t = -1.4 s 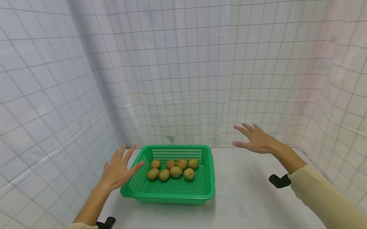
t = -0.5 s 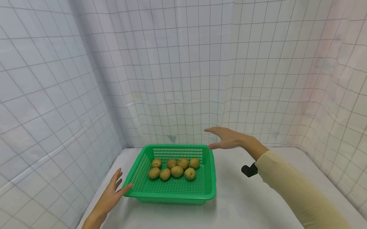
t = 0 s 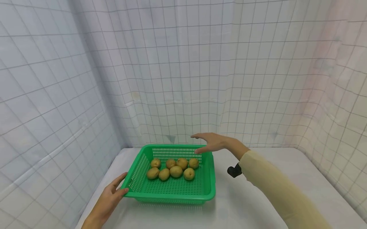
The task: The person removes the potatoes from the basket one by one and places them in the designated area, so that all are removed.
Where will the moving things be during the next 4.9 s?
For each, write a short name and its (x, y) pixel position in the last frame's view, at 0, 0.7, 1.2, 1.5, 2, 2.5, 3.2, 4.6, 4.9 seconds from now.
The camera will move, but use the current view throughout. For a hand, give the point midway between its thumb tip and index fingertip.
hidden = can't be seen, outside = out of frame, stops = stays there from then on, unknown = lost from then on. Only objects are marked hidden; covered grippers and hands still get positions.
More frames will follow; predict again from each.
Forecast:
yellow potato: (189, 174) (189, 174) (189, 174) (189, 174) (189, 174) (190, 175) (189, 172) (206, 158) (210, 156)
right hand: (187, 144) (172, 158) (176, 166) (175, 166) (180, 173) (181, 177) (182, 173) (198, 158) (202, 156)

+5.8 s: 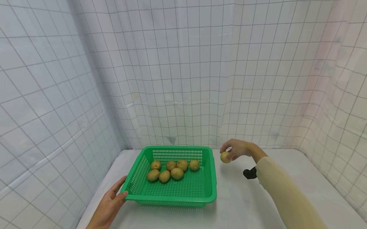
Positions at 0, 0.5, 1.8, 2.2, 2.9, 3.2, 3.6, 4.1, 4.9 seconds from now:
yellow potato: (226, 157) (233, 160) (234, 167) stops
right hand: (218, 157) (225, 160) (228, 165) (228, 162) (224, 156) (218, 152) (211, 149) (205, 151) (191, 155)

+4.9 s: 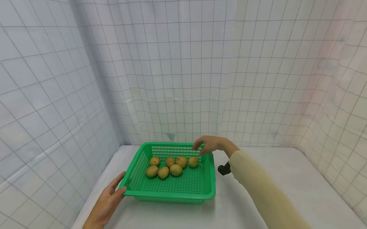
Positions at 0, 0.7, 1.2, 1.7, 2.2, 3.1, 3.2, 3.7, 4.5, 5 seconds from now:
yellow potato: (193, 162) (193, 162) (193, 163) (192, 167) (191, 162) (196, 154) (198, 153) (208, 150) (221, 150) (232, 149)
right hand: (190, 152) (182, 159) (184, 163) (184, 169) (182, 163) (187, 155) (188, 154) (199, 149) (211, 150) (222, 149)

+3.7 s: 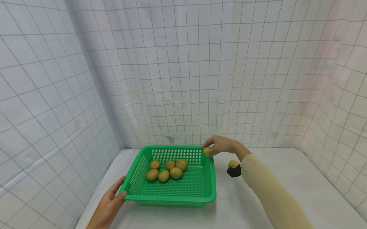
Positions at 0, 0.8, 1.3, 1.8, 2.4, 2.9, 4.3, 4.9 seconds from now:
yellow potato: (208, 151) (221, 152) (232, 151) (245, 155) (251, 162) (250, 166) stops
right hand: (198, 151) (211, 152) (222, 151) (234, 154) (242, 163) (240, 168) (232, 153) (224, 150)

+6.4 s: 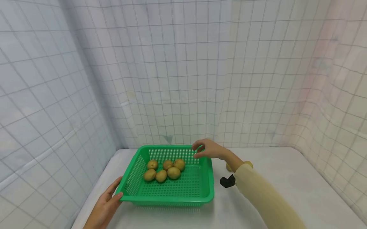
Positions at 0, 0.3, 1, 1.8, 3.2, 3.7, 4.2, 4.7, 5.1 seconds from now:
large yellow potato: (174, 173) (174, 173) (174, 173) (173, 173) (169, 166) (172, 158) (177, 154) (183, 151) (188, 149)
right hand: (186, 152) (178, 154) (166, 161) (166, 171) (163, 165) (166, 155) (171, 152) (176, 150) (182, 147)

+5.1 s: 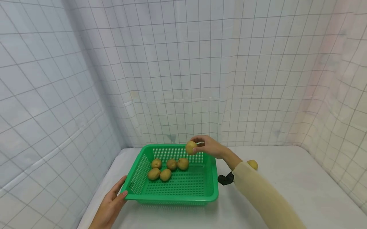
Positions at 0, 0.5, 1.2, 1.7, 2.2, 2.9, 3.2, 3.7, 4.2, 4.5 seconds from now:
large yellow potato: (192, 148) (202, 144) (216, 144) (227, 145) (235, 147) (251, 151) (260, 154) (265, 158) (267, 166) (266, 166)
right hand: (185, 146) (196, 142) (209, 143) (221, 143) (229, 146) (245, 149) (253, 152) (258, 156) (260, 163) (260, 164)

